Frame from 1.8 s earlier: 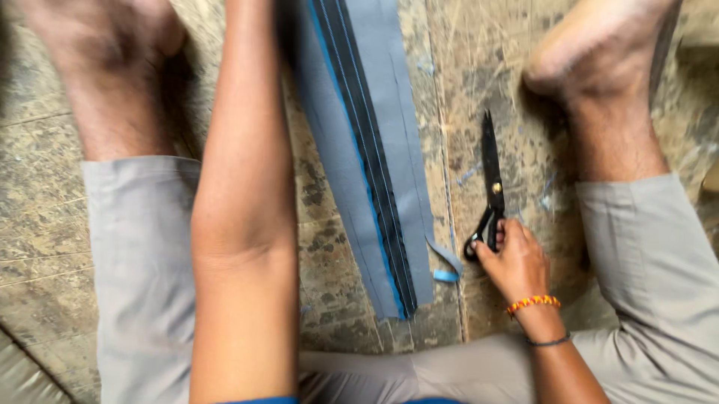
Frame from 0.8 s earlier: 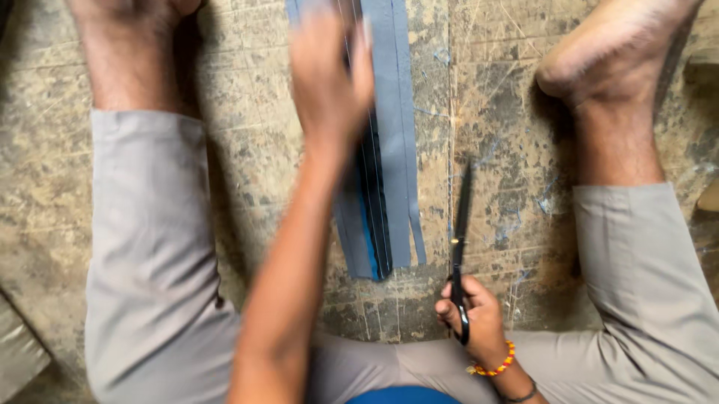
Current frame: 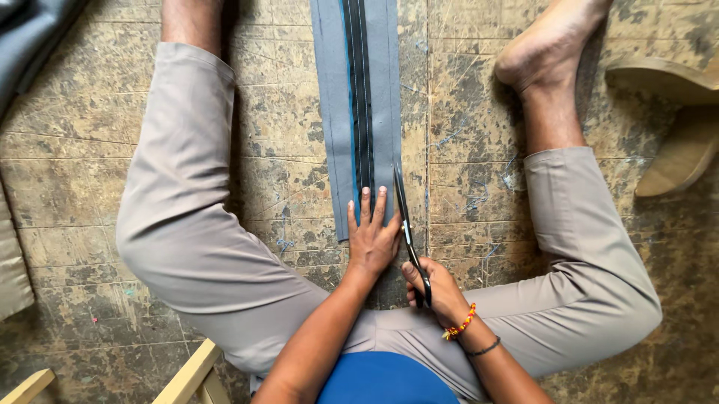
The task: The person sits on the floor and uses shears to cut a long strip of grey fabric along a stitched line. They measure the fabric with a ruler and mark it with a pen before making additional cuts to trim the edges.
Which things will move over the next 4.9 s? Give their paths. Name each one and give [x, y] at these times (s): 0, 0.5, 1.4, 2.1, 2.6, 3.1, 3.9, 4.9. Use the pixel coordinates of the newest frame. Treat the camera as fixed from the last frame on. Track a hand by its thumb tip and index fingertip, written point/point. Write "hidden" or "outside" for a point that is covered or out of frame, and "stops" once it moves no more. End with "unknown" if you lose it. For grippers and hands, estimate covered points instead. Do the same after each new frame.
black tailor's shears: [407, 231] [394, 203] [399, 185] [401, 152] [403, 135] [405, 122] [404, 100] [408, 58]
left hand: [401, 228]/[399, 205] [392, 230]/[399, 204] [396, 235]/[402, 214] [400, 230]/[401, 214] [406, 230]/[408, 212] [408, 231]/[411, 210] [414, 236]/[418, 214] [417, 238]/[423, 218]
right hand: [407, 266]/[409, 277] [387, 234]/[387, 245] [392, 214]/[392, 225] [396, 183]/[399, 199] [397, 167]/[401, 182] [398, 152]/[402, 169] [397, 127]/[404, 148] [403, 85]/[408, 112]

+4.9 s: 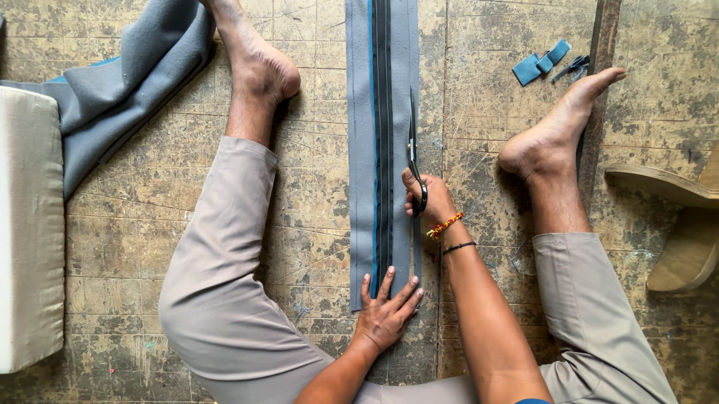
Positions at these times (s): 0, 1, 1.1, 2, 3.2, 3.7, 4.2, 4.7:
black tailor's shears: [412, 150] [412, 120] [412, 115] [413, 85] [409, 41] [412, 28] [412, 19] [419, 13]
left hand: [415, 311]/[421, 291] [413, 312]/[422, 293] [413, 313]/[422, 293] [411, 316]/[420, 296] [410, 318]/[417, 301] [407, 321]/[416, 304] [406, 320]/[418, 304] [406, 324]/[421, 308]
right hand: [407, 172]/[410, 193] [406, 137]/[410, 160] [408, 132]/[410, 156] [408, 100]/[411, 126] [407, 51]/[408, 84] [410, 39]/[410, 71] [408, 26]/[413, 59] [415, 5]/[416, 41]

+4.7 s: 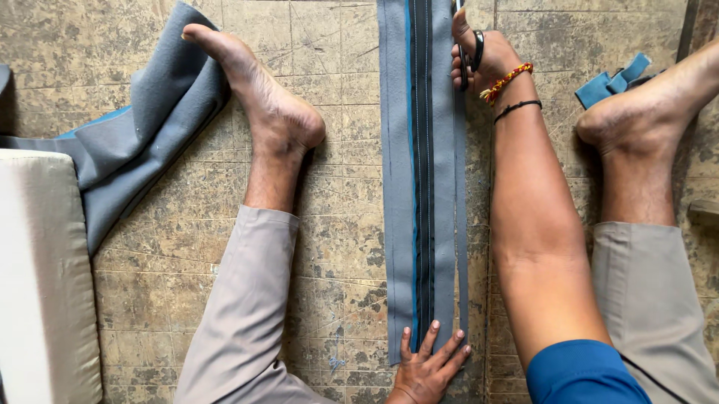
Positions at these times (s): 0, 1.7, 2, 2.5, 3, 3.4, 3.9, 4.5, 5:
black tailor's shears: [463, 25] [461, 30] [525, 55] [524, 169] [520, 168] [517, 169] [514, 195] [450, 388] outside
long grey fabric strip with black zipper: [424, 146] [424, 146] [424, 146] [424, 146] [424, 146] [424, 146] [410, 148] [417, 164] [414, 164]
thin grey and blue fabric offcut: hidden [460, 161] [460, 161] [461, 182] [482, 44] outside hidden hidden hidden
left hand: [450, 366]/[466, 349] [456, 372]/[463, 355] [452, 363]/[466, 347] [456, 378]/[447, 368] outside [416, 231]/[407, 212] [396, 295]/[378, 286] [399, 305]/[382, 296] [389, 304]/[374, 294]
right hand: [459, 17]/[457, 54] outside/[446, 5] [491, 79]/[507, 103] [491, 208]/[524, 210] [485, 205]/[520, 205] [486, 203]/[519, 210] [481, 227]/[494, 242] outside outside

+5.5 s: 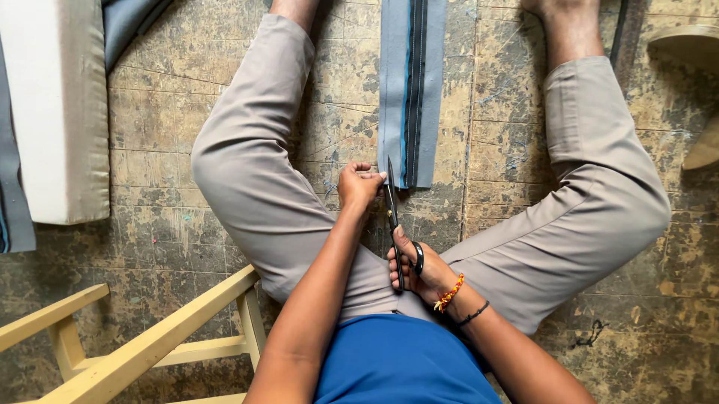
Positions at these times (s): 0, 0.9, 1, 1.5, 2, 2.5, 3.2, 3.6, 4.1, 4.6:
black tailor's shears: [392, 217] [388, 217] [388, 217] [387, 220] [391, 205] [390, 207] [389, 198] [388, 187] [392, 185] [391, 180]
left hand: [384, 174]/[369, 167] [380, 177]/[366, 170] [380, 176]/[366, 171] [378, 176]/[366, 171] [382, 176]/[371, 170] [381, 175]/[372, 171] [380, 177]/[374, 174] [380, 178]/[376, 175] [385, 177]/[382, 174] [387, 177]/[384, 175]
right hand: [400, 230]/[392, 257] [390, 232]/[388, 259] [388, 234]/[389, 259] [385, 237]/[388, 262] [391, 224]/[389, 248] [387, 228]/[388, 250] [384, 219]/[387, 238] [386, 208]/[386, 229] [388, 204]/[389, 224] [391, 200]/[388, 220]

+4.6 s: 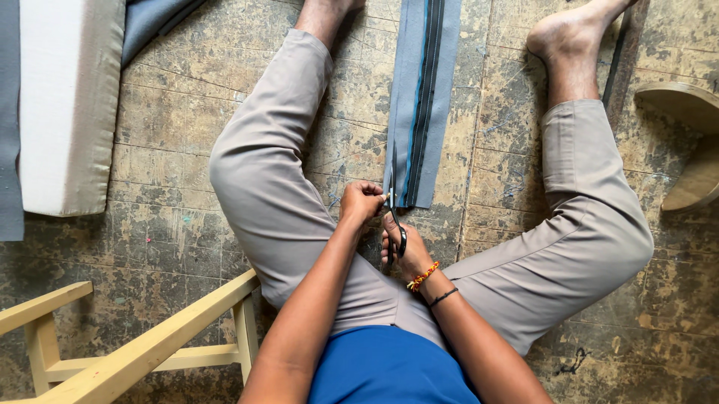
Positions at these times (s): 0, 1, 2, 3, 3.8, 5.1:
black tailor's shears: [392, 199] [392, 183] [395, 171] [395, 165] [395, 155] [398, 135]
right hand: [390, 217]/[385, 237] [389, 203]/[385, 222] [392, 191]/[386, 209] [391, 183]/[386, 203] [391, 173]/[388, 192] [395, 152]/[392, 173]

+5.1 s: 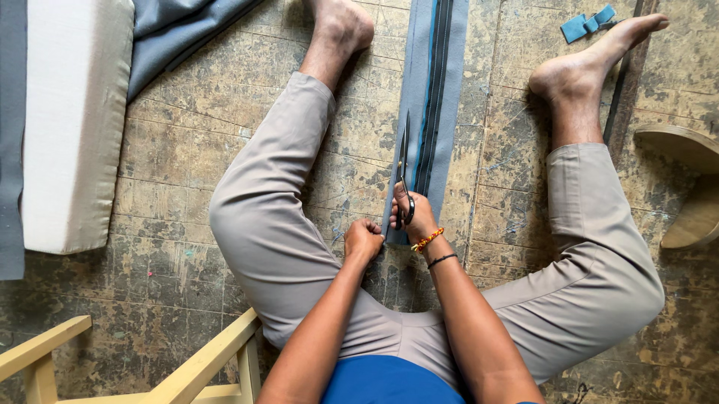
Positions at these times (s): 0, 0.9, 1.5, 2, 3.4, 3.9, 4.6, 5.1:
black tailor's shears: [402, 168] [400, 161] [401, 150] [400, 144] [404, 129] [403, 122] [405, 110] [407, 102]
left hand: [383, 235]/[378, 232] [379, 237]/[374, 234] [377, 239]/[371, 236] [374, 241]/[369, 238] [373, 241]/[369, 238] [373, 243]/[370, 240] stops
right hand: [399, 185]/[395, 204] [394, 179]/[393, 198] [397, 168]/[394, 188] [396, 162]/[393, 183] [399, 146]/[395, 167] [399, 140]/[396, 162] [401, 126]/[398, 150] [402, 119]/[401, 142]

